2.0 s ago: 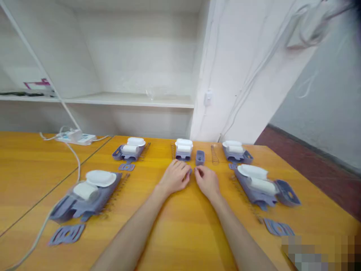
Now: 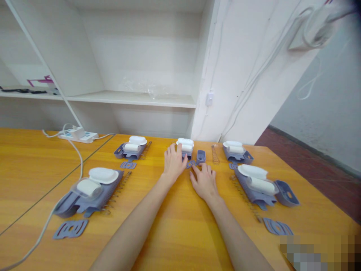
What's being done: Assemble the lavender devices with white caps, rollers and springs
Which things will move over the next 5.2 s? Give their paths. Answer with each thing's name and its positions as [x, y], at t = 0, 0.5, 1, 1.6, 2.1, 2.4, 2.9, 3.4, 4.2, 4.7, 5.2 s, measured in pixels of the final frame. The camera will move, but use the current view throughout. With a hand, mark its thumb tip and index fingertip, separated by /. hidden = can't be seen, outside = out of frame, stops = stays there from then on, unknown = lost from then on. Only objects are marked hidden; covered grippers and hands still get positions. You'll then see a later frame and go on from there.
lavender device body: [186, 154] [186, 154] [186, 154] [186, 154] [186, 154] [186, 154] [186, 154] [186, 154] [185, 151] [184, 150] [178, 154]
white roller: [186, 148] [188, 148] [189, 148] [197, 172] stops
white oval brush cap: [186, 142] [186, 142] [186, 142] [186, 142] [186, 142] [187, 143] [187, 144] [188, 149] [205, 162] [214, 167] hidden
left hand: [187, 155]/[182, 145] [196, 154]/[184, 141] [193, 149]/[184, 139] [195, 173]/[198, 156] [189, 158]/[190, 146] [188, 151]/[183, 137] [186, 149]/[184, 143] [184, 156]/[186, 145] [188, 162]/[194, 152] [187, 158]/[191, 156] [169, 160]/[179, 156]
right hand: [193, 173]/[192, 166] [193, 171]/[193, 167] [193, 172]/[193, 168] [194, 170]/[194, 161] [196, 170]/[196, 165] [196, 168]/[197, 163] [198, 167]/[199, 161] [198, 167]/[199, 159] [206, 166]/[208, 156] [214, 169]/[217, 161] [197, 169]/[198, 161]

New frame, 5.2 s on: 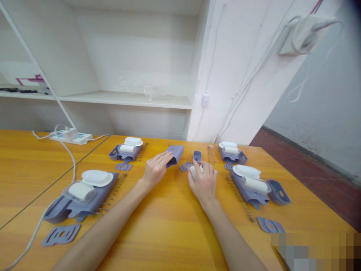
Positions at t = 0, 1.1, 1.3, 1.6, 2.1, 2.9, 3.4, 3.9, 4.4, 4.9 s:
lavender device body: [174, 155] [172, 171] [172, 173] [168, 176] [167, 178] [168, 174] stops
white roller: [195, 172] [197, 170] [197, 171] [201, 168] [195, 166] [193, 168] [187, 173] stops
left hand: [165, 161]/[175, 157] [182, 182]/[170, 168] [178, 187]/[172, 166] [170, 191]/[172, 166] [178, 196]/[177, 168] [185, 187]/[179, 163] [184, 185]/[180, 161] stops
right hand: [192, 170]/[194, 162] [201, 166]/[198, 162] [202, 164]/[197, 164] [195, 165]/[199, 161] [195, 168]/[197, 160] [191, 168]/[191, 159] [189, 168]/[188, 162] [187, 169]/[185, 163] [182, 173]/[185, 162] [187, 171]/[184, 165]

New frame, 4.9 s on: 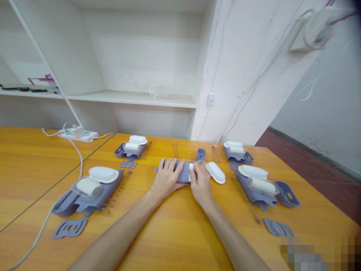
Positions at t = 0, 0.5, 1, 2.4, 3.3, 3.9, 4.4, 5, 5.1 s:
lavender device body: [175, 172] [174, 172] [175, 171] [170, 165] [171, 167] [175, 171] stops
white roller: [191, 171] [191, 171] [191, 170] [182, 161] [185, 164] [190, 170] [192, 173] stops
left hand: [187, 181]/[184, 160] [187, 180]/[184, 160] [188, 182]/[185, 160] [182, 170]/[173, 151] [186, 178]/[176, 154] [189, 183]/[182, 158] [188, 184]/[185, 161] stops
right hand: [192, 169]/[189, 164] [191, 169]/[189, 163] [191, 170]/[189, 162] [193, 172]/[198, 159] [199, 168]/[203, 157] [192, 172]/[197, 158] [194, 172]/[195, 160] stops

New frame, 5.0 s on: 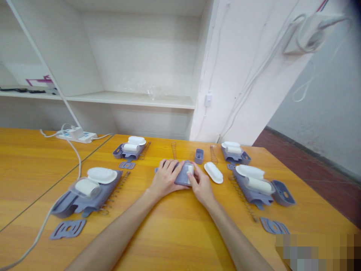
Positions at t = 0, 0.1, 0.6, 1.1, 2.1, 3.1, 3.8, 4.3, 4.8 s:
lavender device body: [174, 173] [175, 173] [176, 177] [176, 177] [177, 178] [181, 179] stops
white oval brush cap: [213, 172] [213, 172] [210, 169] [208, 167] [185, 171] [179, 169] stops
left hand: [187, 185]/[185, 162] [188, 185]/[185, 162] [190, 191]/[186, 166] [191, 192]/[186, 167] [186, 183]/[184, 164] [174, 171]/[177, 163] [176, 172]/[172, 164] [182, 177]/[171, 166] unknown
right hand: [189, 173]/[190, 161] [190, 173]/[191, 161] [208, 170]/[212, 162] [206, 165]/[208, 159] [188, 175]/[185, 167] [184, 175]/[187, 163] [184, 175]/[187, 166] [186, 174]/[188, 167] [184, 176]/[186, 165]

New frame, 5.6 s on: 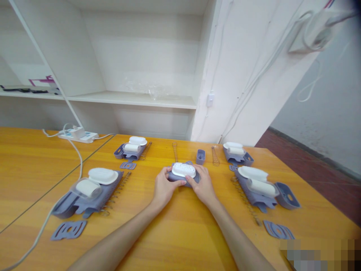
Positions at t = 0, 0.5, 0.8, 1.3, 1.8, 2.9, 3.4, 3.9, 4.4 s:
lavender device body: [183, 178] [184, 179] [189, 181] [184, 188] [175, 191] [179, 189] [161, 171] [163, 160] [163, 160]
white roller: hidden hidden hidden hidden hidden [194, 180] [173, 165] [176, 156] [176, 156]
white oval brush cap: [184, 169] [185, 169] [189, 171] [184, 178] [176, 181] [181, 180] [161, 163] [162, 153] [162, 153]
clear plastic roller cover: hidden hidden hidden hidden hidden [195, 180] [174, 165] [177, 157] [177, 157]
long metal spring: [175, 151] [175, 151] [175, 151] [175, 151] [175, 150] [205, 170] [205, 165] [207, 162] [207, 161]
left hand: [186, 182]/[175, 170] [187, 181]/[176, 169] [187, 181]/[179, 171] [172, 160]/[170, 164] [178, 159]/[172, 161] [182, 197]/[184, 173] [160, 175]/[164, 159] [185, 176]/[188, 168] [184, 176]/[183, 173]
right hand: [187, 176]/[190, 167] [190, 173]/[191, 166] [201, 168]/[198, 164] [201, 172]/[195, 170] [186, 182]/[183, 174] [201, 169]/[201, 163] [199, 170]/[201, 161] [200, 168]/[200, 164] [198, 167]/[196, 166]

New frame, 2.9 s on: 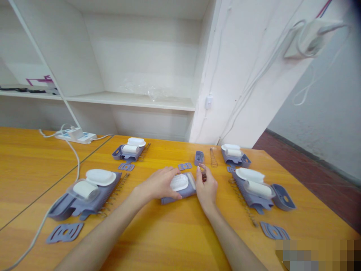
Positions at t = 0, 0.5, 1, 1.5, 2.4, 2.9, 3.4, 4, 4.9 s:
lavender device body: [177, 191] [160, 172] [161, 162] stops
white roller: [192, 181] [171, 166] [175, 158] stops
white oval brush cap: [179, 182] [160, 165] [161, 154] stops
clear plastic roller cover: [193, 181] [172, 167] [176, 158] stops
flat lavender slotted plate: [185, 166] [185, 166] [186, 166] [182, 171] [184, 174] [184, 174] [181, 171] stops
long metal spring: [203, 172] [202, 167] [205, 164] [205, 163] [212, 177] [204, 177] [199, 179] [201, 173] [204, 173]
left hand: [180, 199]/[182, 175] [158, 176]/[163, 160] [183, 178]/[186, 170] [182, 178]/[181, 175] [183, 177]/[184, 172] [186, 176]/[186, 170] [179, 168]/[179, 168] [185, 174]/[184, 164] [186, 174]/[185, 166]
right hand: [199, 171]/[199, 165] [197, 171]/[199, 163] [198, 170]/[198, 166] [196, 169]/[194, 167] [194, 169]/[195, 169] [187, 174]/[189, 171] [185, 176]/[187, 172] [187, 174]/[189, 174] [188, 173]/[188, 176]

